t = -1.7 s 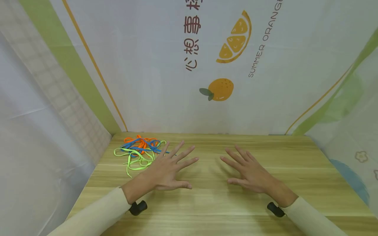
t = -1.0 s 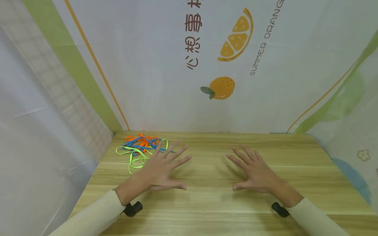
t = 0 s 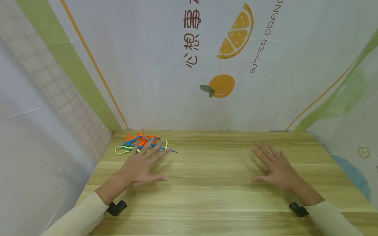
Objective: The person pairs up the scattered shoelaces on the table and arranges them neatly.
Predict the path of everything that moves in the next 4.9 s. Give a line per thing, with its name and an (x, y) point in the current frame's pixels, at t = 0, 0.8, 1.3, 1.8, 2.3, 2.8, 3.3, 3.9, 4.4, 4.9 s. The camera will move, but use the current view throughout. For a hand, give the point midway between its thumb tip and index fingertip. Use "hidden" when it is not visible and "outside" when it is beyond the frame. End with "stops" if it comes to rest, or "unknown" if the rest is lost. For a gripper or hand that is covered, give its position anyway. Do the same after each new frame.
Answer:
tangled bunch of colored shoelaces: (142, 142) (142, 142) (142, 142) (149, 146) (149, 146) (150, 146) (156, 148) (166, 156) (178, 164) (192, 174)
left hand: (165, 164) (150, 144) (132, 138) (137, 139) (140, 139) (142, 143) (148, 148) (163, 157) (176, 165) (190, 177)
right hand: (250, 163) (241, 156) (213, 155) (188, 156) (173, 153) (168, 157) (169, 157) (165, 162) (178, 170) (195, 180)

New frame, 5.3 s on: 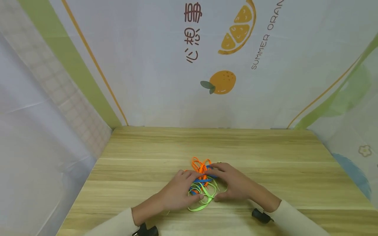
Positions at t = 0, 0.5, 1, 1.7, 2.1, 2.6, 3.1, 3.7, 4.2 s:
tangled bunch of colored shoelaces: (203, 180) (214, 187) (215, 187) (213, 181) stops
neon green shoelace: hidden hidden (220, 201) (223, 200) (222, 194) (218, 177) (219, 166) (222, 155) (219, 153)
left hand: (201, 185) (212, 196) (205, 194) (217, 200) (217, 199) (206, 180) (192, 173) (178, 166) (160, 156)
right hand: (206, 186) (220, 193) (229, 208) (227, 203) (223, 196) (225, 182) (242, 167) (265, 154) (277, 158)

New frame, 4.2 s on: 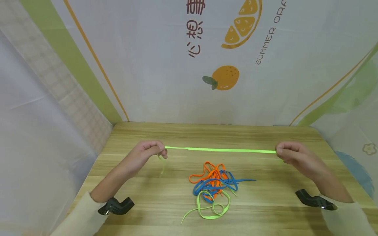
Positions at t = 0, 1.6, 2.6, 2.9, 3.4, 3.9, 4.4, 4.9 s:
neon green shoelace: (221, 150) (222, 143) (220, 137) (220, 133) (219, 129) (217, 131) (214, 132) (214, 133)
left hand: (161, 153) (143, 142) (136, 136) (139, 131) (144, 127) (145, 128) (143, 131) (141, 132)

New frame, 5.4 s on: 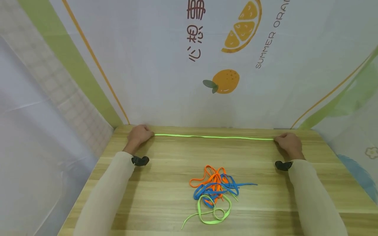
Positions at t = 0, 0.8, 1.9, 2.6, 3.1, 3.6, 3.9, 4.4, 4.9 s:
neon green shoelace: (212, 210) (212, 210) (212, 210) (212, 210) (212, 210) (211, 211) (210, 209) (209, 201) (208, 183)
left hand: (147, 135) (145, 126) (182, 155) (206, 177) (199, 196) (194, 201) (193, 202) (195, 195) (191, 187)
right hand: (276, 138) (278, 133) (247, 153) (218, 177) (209, 188) (208, 194) (208, 197) (205, 197) (214, 189)

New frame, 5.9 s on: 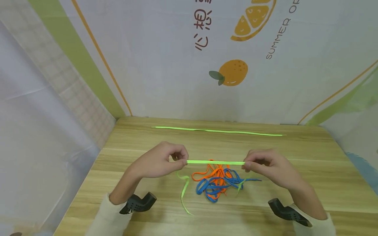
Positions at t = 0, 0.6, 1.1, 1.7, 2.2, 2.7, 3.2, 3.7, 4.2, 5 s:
neon green shoelace: (215, 163) (220, 153) (225, 146) (230, 142) (232, 141) (234, 143) (234, 142) (232, 142) (230, 141) (228, 140)
left hand: (182, 165) (173, 155) (168, 148) (162, 143) (158, 141) (157, 140) (154, 140) (146, 137) (142, 135) (144, 132)
right hand: (243, 169) (263, 155) (281, 149) (297, 145) (305, 143) unknown

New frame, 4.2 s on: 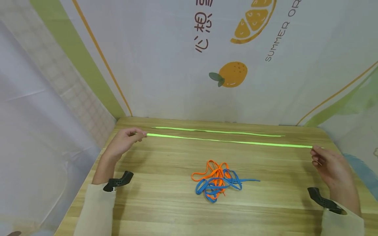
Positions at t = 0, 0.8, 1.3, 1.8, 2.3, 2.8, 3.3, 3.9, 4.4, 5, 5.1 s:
neon green shoelace: (229, 142) (227, 141) (227, 136) (224, 135) (222, 135) stops
left hand: (142, 136) (144, 132) (149, 129) (152, 128) (152, 128) (152, 129) (152, 129) (152, 129) (146, 129) (150, 125) (154, 126)
right hand: (311, 148) (305, 148) (298, 142) (293, 140) (289, 139) (286, 138) (283, 139) (285, 138) (287, 140) (286, 134) (283, 134)

